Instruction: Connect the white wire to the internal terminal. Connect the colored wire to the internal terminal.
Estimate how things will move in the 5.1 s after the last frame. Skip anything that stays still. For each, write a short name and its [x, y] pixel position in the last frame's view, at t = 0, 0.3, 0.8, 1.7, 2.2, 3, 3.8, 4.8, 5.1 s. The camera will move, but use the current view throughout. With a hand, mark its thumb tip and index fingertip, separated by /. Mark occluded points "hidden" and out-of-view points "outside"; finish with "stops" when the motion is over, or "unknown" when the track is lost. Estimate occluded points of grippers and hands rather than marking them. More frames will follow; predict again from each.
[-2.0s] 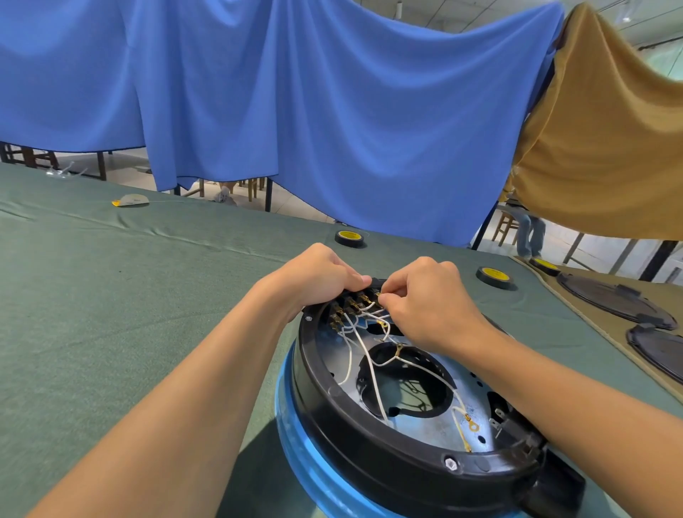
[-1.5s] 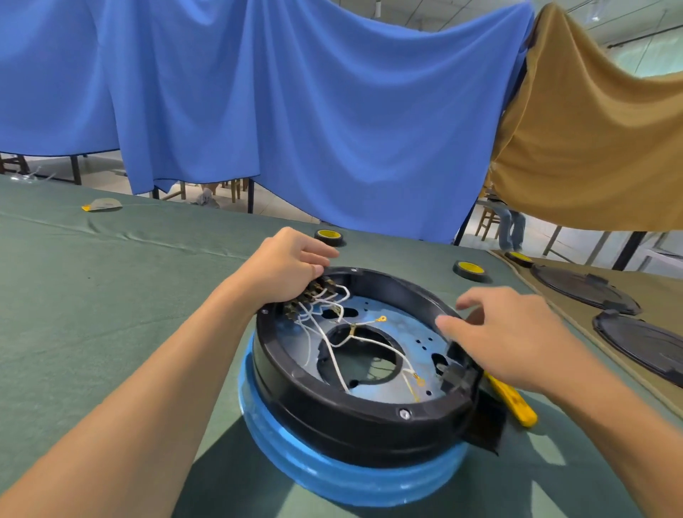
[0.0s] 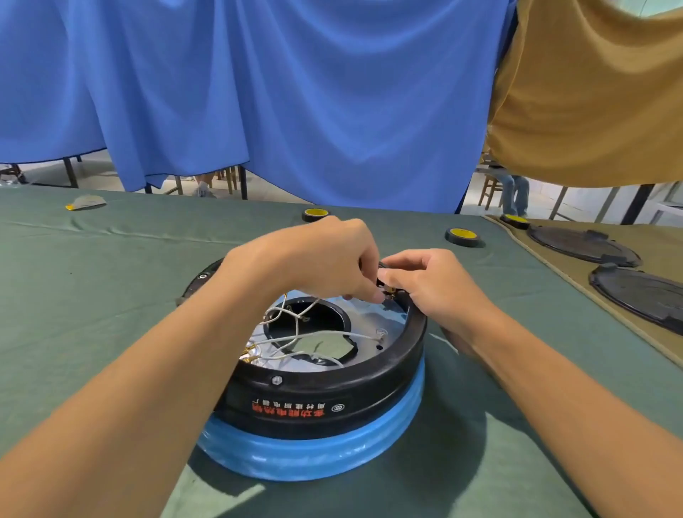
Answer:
white wire with brass terminal: [309, 308] [293, 286] [286, 295] [280, 318] [281, 317] [283, 323] [288, 333] stops
left hand: [388, 294]/[371, 294] [345, 238]/[338, 251] [322, 259]/[335, 266] [341, 264]/[346, 277] [348, 268]/[351, 281] [350, 268]/[353, 281] [355, 254]/[382, 255] [372, 237]/[380, 220] [384, 240]/[376, 241]
right hand: [378, 271]/[372, 266] [378, 269]/[375, 275] [379, 272]/[371, 264] [377, 272]/[370, 262] [377, 270]/[370, 260] [378, 268]/[370, 263] [432, 289]/[423, 291] [405, 249]/[405, 248] [392, 246]/[386, 247]

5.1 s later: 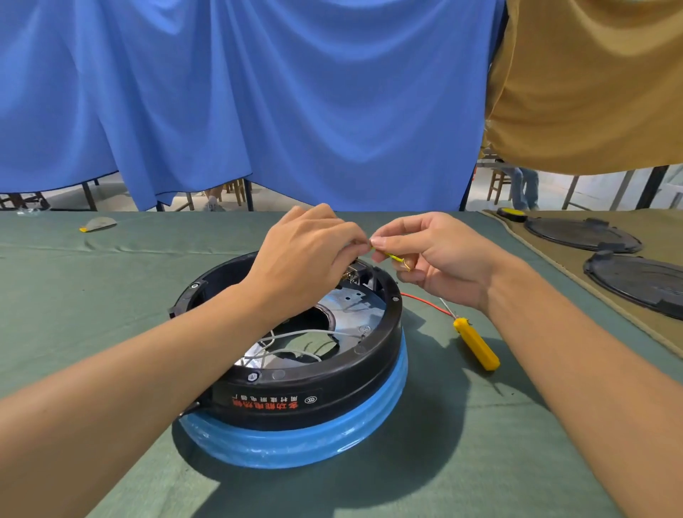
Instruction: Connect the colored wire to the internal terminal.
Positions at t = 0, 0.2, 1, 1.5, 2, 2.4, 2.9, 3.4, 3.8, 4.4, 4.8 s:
yellow-green wire: [392, 256] [374, 236] [375, 241] [342, 277] [338, 277] [338, 277] [345, 273] [346, 275] [347, 276] hidden hidden
left hand: [362, 242]/[357, 244] [351, 232]/[343, 240] [358, 232]/[350, 234] [349, 242]/[348, 246] [342, 256]/[332, 270] [342, 250]/[335, 260] [333, 260]/[331, 267] [344, 261]/[341, 270] [336, 261]/[336, 269] stops
right hand: [370, 247]/[366, 248] [390, 198]/[379, 239] [387, 225]/[386, 233] [365, 250]/[359, 255] [365, 256]/[359, 270] [366, 257]/[360, 270] [366, 255]/[360, 269] [367, 254]/[361, 268] [367, 254]/[360, 270] [367, 255]/[361, 270] [374, 258]/[371, 271]

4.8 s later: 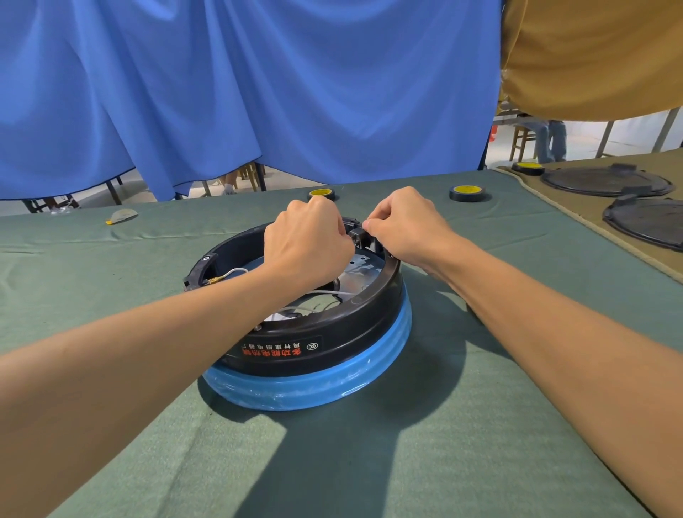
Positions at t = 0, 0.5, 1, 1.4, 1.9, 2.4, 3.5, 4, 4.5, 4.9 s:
red wire: hidden hidden hidden hidden hidden hidden [410, 257] [419, 210] [373, 190] [375, 194]
left hand: [340, 229]/[339, 230] [339, 229]/[341, 232] [345, 238]/[340, 243] [343, 231]/[345, 237] [340, 232]/[343, 235] [342, 230]/[342, 229] [393, 223]/[359, 247] [383, 210]/[362, 224] [336, 207]/[343, 216] [356, 201]/[347, 198]
right hand: [375, 220]/[373, 234] [379, 222]/[380, 230] [380, 222]/[379, 231] [378, 221]/[380, 229] [378, 221]/[378, 230] [377, 222]/[375, 234] [418, 255]/[421, 258] [412, 201]/[410, 204] [392, 192]/[384, 203] [397, 186]/[393, 187]

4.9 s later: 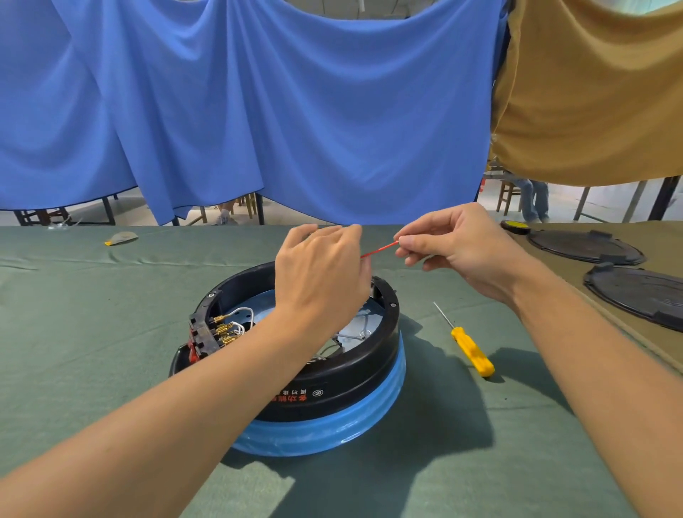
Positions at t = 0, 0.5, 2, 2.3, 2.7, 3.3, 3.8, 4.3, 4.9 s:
black and blue electric cooker base: [296, 357] [296, 357] [301, 357] [299, 356] [300, 356] [301, 356] [301, 355] [306, 351] [320, 315]
red wire: [381, 250] hidden hidden hidden hidden hidden hidden hidden [329, 275]
left hand: [361, 253]/[353, 249] [351, 245]/[351, 251] [348, 275]/[339, 276] [343, 277]/[342, 275] [346, 275]/[345, 272] [343, 282]/[340, 279] [344, 280]/[332, 277] [348, 276]/[340, 272] [286, 264]/[277, 268]
right hand: [400, 242]/[397, 243] [368, 258]/[364, 259] [370, 274]/[357, 269] [370, 274]/[356, 269] [372, 276]/[355, 272] [373, 275]/[358, 270] [376, 275]/[359, 269] [380, 275]/[367, 270] [392, 266]/[381, 263]

